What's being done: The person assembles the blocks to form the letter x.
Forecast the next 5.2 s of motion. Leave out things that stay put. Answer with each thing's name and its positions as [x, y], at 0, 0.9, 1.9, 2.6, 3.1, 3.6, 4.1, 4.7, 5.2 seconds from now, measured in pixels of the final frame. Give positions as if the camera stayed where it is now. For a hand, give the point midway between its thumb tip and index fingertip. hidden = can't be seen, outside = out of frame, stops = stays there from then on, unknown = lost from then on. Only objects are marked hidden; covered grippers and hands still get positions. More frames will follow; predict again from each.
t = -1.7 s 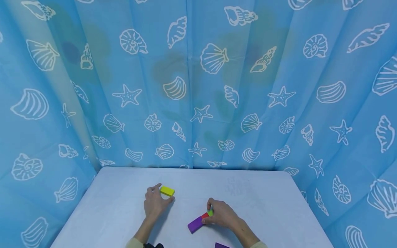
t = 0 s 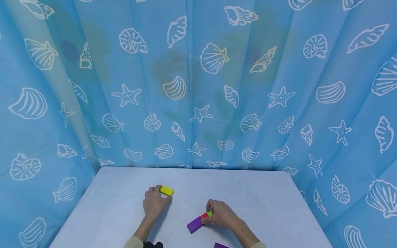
yellow rectangular block: [166, 191] [167, 191] [167, 193] [170, 195] [173, 196] [176, 196] [177, 197] [178, 197] [180, 198]
left hand: [170, 188] [172, 189] [171, 189] [173, 190] [176, 191] [178, 191] [179, 192] stops

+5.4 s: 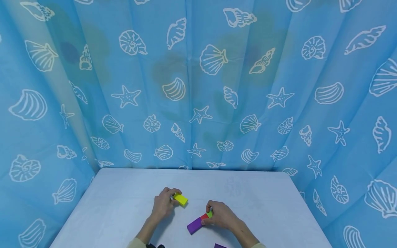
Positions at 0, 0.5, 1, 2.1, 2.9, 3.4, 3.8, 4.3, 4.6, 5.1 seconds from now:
yellow rectangular block: [181, 199] [182, 200] [184, 202] [187, 205] [191, 207] [192, 207] [195, 208] [196, 209] stops
left hand: [183, 194] [185, 195] [187, 197] [190, 200] [193, 200] [195, 201] [197, 202] [199, 202] stops

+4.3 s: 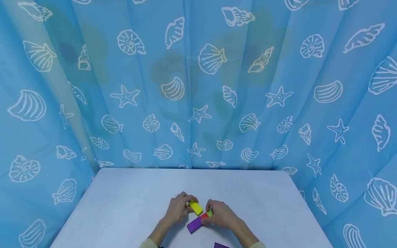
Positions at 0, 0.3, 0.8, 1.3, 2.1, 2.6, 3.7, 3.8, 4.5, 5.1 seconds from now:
left hand: [199, 202] [199, 202] [201, 203] [202, 203] [203, 205] [203, 205] stops

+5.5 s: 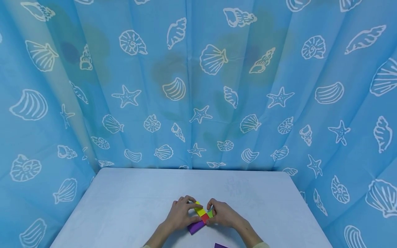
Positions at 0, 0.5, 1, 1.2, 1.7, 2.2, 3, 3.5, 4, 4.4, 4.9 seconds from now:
right hand: [209, 212] [209, 213] [210, 210] [210, 210] [210, 209] [210, 209] [212, 210] [220, 228] [221, 240] stops

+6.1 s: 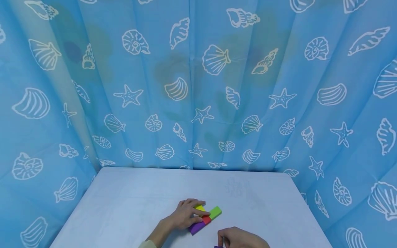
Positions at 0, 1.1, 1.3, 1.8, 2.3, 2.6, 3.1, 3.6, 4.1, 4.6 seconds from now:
dark purple rectangular block: [218, 247] [219, 243] [218, 241] [217, 236] [217, 232] [217, 232] [217, 231] [215, 227] [213, 228] [212, 227]
right hand: [220, 244] [218, 239] [217, 237] [218, 232] [218, 228] stops

